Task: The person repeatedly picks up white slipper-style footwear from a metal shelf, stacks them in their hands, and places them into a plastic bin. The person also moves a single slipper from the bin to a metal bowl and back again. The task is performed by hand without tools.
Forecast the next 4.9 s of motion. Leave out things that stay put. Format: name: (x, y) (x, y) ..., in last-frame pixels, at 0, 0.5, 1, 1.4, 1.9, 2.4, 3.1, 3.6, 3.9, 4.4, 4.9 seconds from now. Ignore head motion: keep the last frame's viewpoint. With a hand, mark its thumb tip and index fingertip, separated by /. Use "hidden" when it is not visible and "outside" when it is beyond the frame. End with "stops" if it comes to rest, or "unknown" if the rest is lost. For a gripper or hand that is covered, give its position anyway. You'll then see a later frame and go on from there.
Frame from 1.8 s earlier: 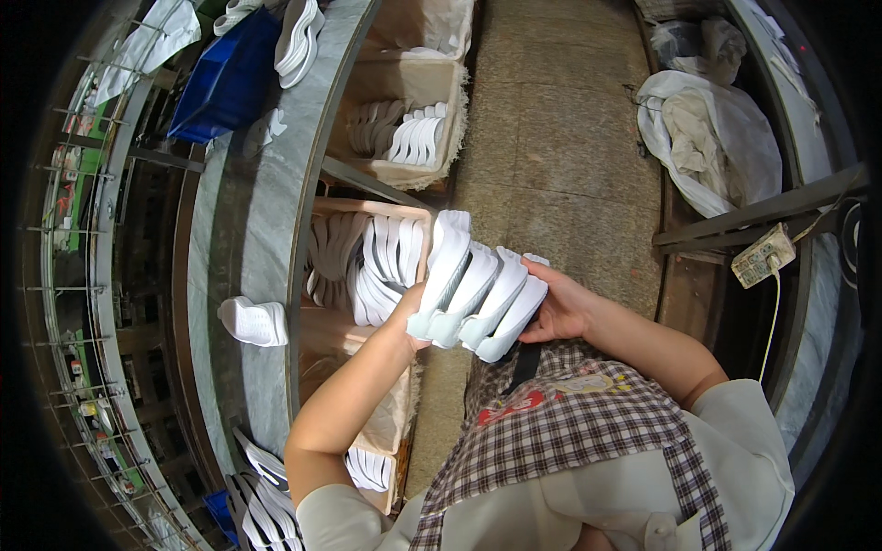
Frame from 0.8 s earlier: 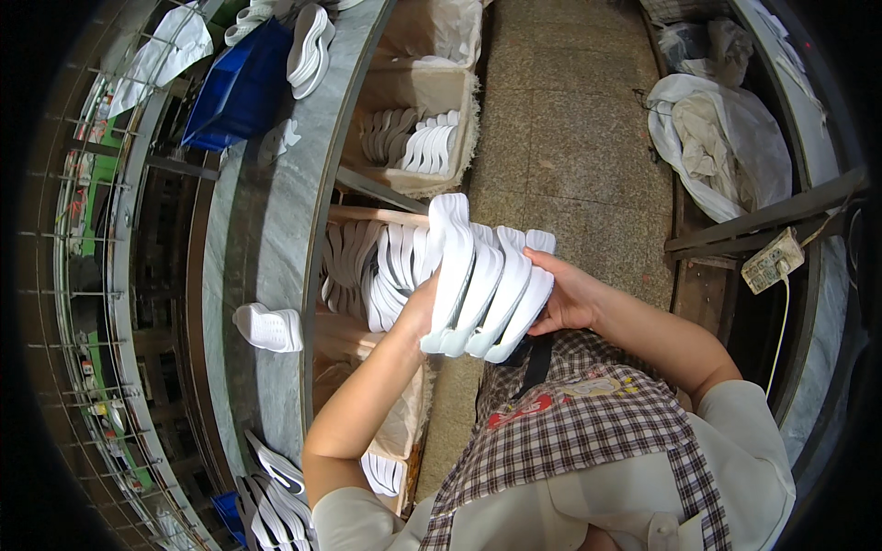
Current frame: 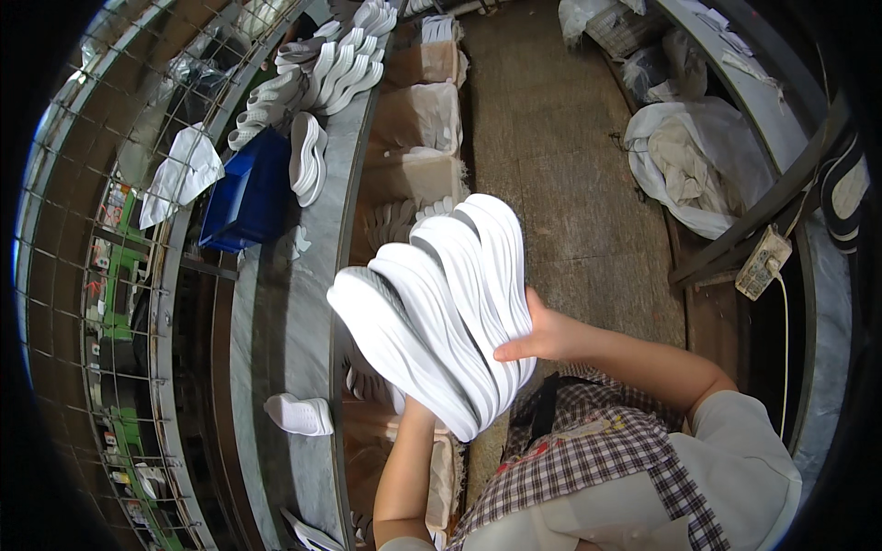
stack of white soles with pale green tread: (441, 314) (458, 328) (465, 359) (459, 356) (479, 346) (488, 349) (474, 386) (465, 485) (470, 549) outside (489, 540)
left hand: (419, 330)/(442, 314) (410, 348)/(434, 329) (410, 358)/(435, 337) (399, 368)/(433, 331) (373, 397)/(417, 337) (371, 388)/(415, 336) (430, 396)/(439, 369) (467, 516)/(425, 486) outside outside outside
right hand: (496, 355)/(506, 284) (502, 341)/(484, 262) (520, 350)/(495, 303) (540, 312)/(496, 301) (546, 332)/(499, 317) (548, 336)/(505, 322) (539, 375)/(502, 337) (503, 481)/(447, 438) (484, 531)/(443, 514) outside/(438, 548) (461, 536)/(476, 528)

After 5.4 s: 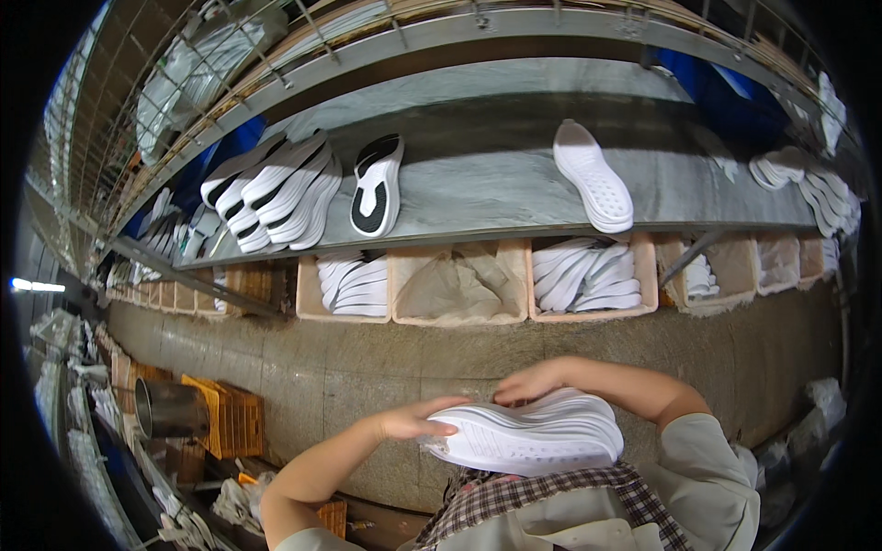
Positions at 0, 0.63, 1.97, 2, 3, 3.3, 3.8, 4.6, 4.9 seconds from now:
stack of white soles with pale green tread: (524, 434) (312, 409) (193, 449) (192, 448) (142, 421) (131, 422) (135, 402) (157, 412) (157, 410)
white perforated shoe sole: (593, 176) (614, 173) (238, 352) (240, 353) (201, 335) (188, 333) (179, 353) (180, 360) (180, 362)
left hand: (454, 434)/(468, 401) (335, 479)/(354, 454) (212, 480)/(221, 466) (213, 480)/(221, 465) (153, 443)/(160, 441) (140, 436)/(146, 438) (141, 417)/(136, 422) (168, 426)/(160, 427) (160, 429)/(154, 427)
right hand: (495, 397)/(494, 401) (626, 163)/(634, 168) (240, 346)/(246, 350) (243, 347)/(249, 352) (205, 332)/(210, 340) (191, 331)/(196, 335) (178, 351)/(181, 353) (177, 360)/(181, 361) (179, 363)/(182, 365)

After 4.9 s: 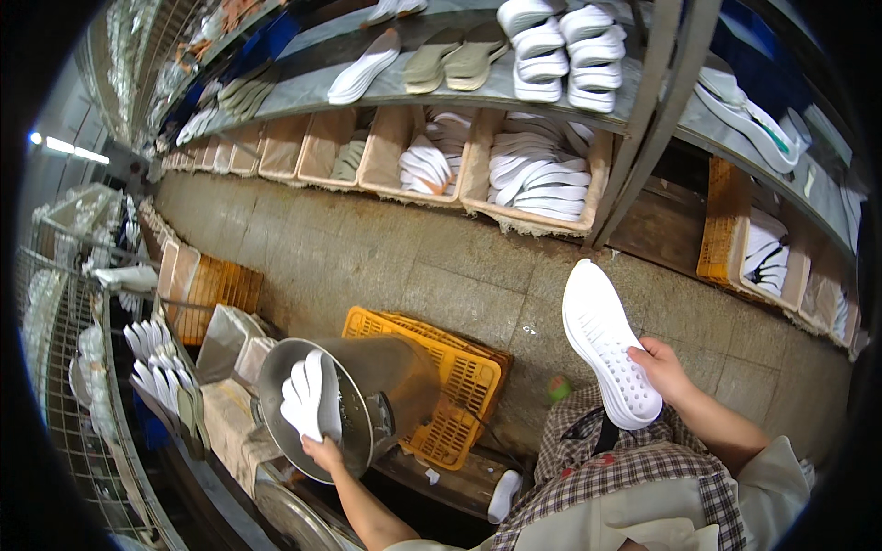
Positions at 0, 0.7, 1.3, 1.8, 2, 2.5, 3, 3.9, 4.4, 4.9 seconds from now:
stack of white soles with pale green tread: (311, 397) (277, 388) (791, 283) (845, 311) (850, 311) (850, 271) (839, 252) (834, 244) (855, 287) (855, 287)
white perforated shoe sole: (609, 344) (684, 370) (786, 427) (807, 444) (811, 438) (812, 432) (805, 419) (817, 382) (850, 270) (826, 225)
left hand: (324, 439)/(303, 435) (306, 399)/(308, 389) (773, 285)/(770, 295) (840, 307)/(832, 316) (847, 302)/(841, 299) (854, 262)/(855, 258) (848, 247)/(847, 241) (844, 239)/(843, 225) (853, 272)/(854, 256) (840, 214)/(839, 201)
right hand: (631, 350)/(625, 354) (709, 386)/(700, 385) (792, 446)/(786, 443) (813, 455)/(811, 453) (817, 447)/(815, 445) (818, 438)/(815, 437) (812, 423)/(809, 422) (824, 386)/(821, 385) (848, 344)/(846, 344) (824, 366)/(822, 365)

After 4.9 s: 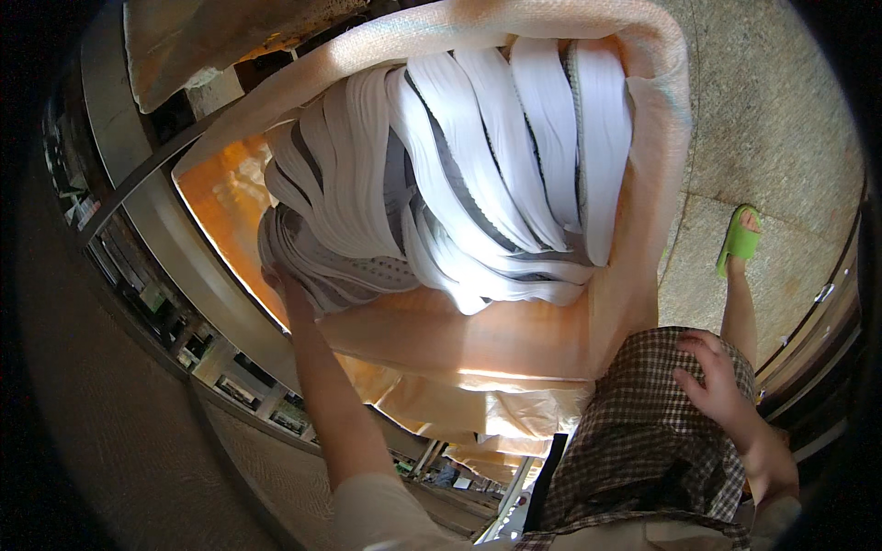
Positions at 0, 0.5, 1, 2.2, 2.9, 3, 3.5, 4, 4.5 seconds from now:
left hand: (272, 265)/(260, 266) (334, 273)/(305, 282) (741, 536)/(780, 512) unknown
right hand: (677, 376)/(683, 348) (714, 374)/(722, 350) unknown

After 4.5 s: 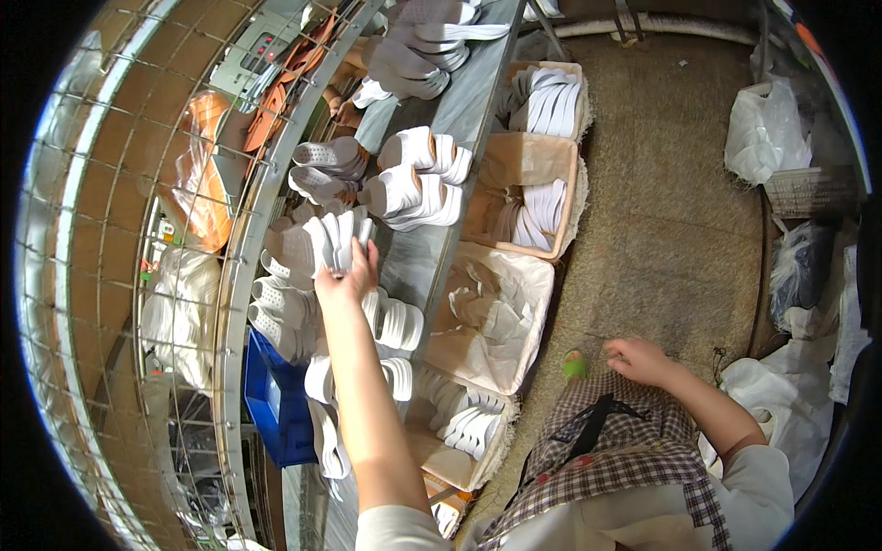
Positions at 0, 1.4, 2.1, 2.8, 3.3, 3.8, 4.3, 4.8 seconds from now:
stack of white soles with grey tread: (320, 241) (542, 430) (545, 431) (534, 430) (509, 418) (494, 418) (537, 433) (527, 435)
left hand: (330, 252)/(352, 243) (507, 413)/(521, 398) (506, 415)/(518, 399) (498, 426)/(496, 400) (474, 420)/(478, 395) (471, 413)/(477, 387) (475, 432)/(491, 409) (477, 436)/(493, 412)
right hand: (610, 364)/(608, 348) (584, 414)/(546, 442) (588, 417)/(550, 443) (578, 418)/(552, 422) (556, 461)/(553, 405) (550, 484)/(554, 400) (579, 411)/(542, 396) (589, 445)/(564, 406)

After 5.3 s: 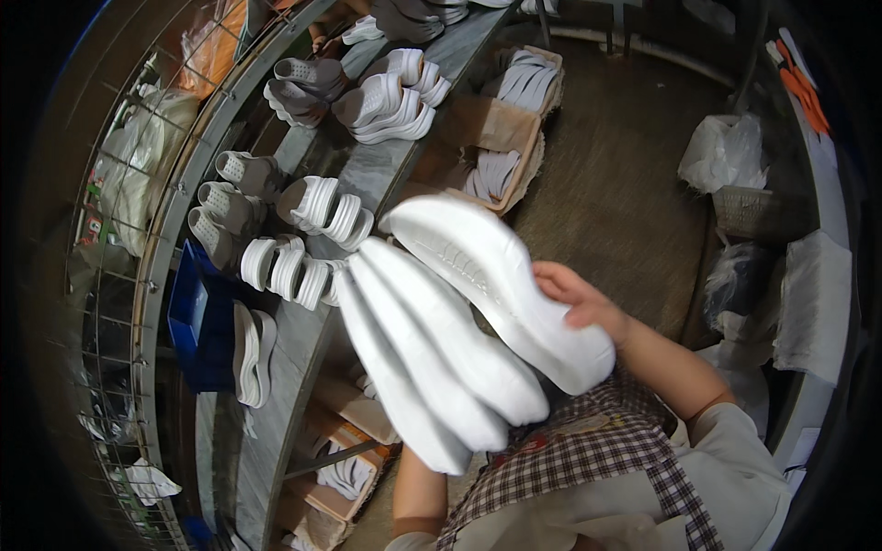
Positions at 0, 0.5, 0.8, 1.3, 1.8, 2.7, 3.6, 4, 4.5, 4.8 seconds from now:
stack of white soles with grey tread: (469, 331) (469, 339) (511, 306) (489, 335) (512, 320) (506, 322) (466, 439) (482, 483) (354, 358) (391, 350)
single white sole with grey tread: hidden hidden hidden (387, 378) (372, 366) (312, 199) (326, 197) (326, 197) hidden hidden
left hand: (410, 350)/(429, 327) (400, 353)/(428, 322) (386, 359)/(412, 330) (391, 352)/(422, 311) (389, 344)/(416, 301) (339, 202)/(303, 195) (394, 410)/(410, 361) (415, 472)/(430, 447) (338, 384)/(318, 379) (373, 367)/(362, 355)
right hand: (566, 318)/(518, 277) (559, 322)/(510, 294) (571, 314)/(522, 295) (560, 327)/(508, 308) (574, 316)/(525, 298) (540, 303)/(518, 286) (484, 406)/(479, 411) (481, 435)/(474, 447) (574, 444)/(576, 448) (556, 464)/(563, 471)

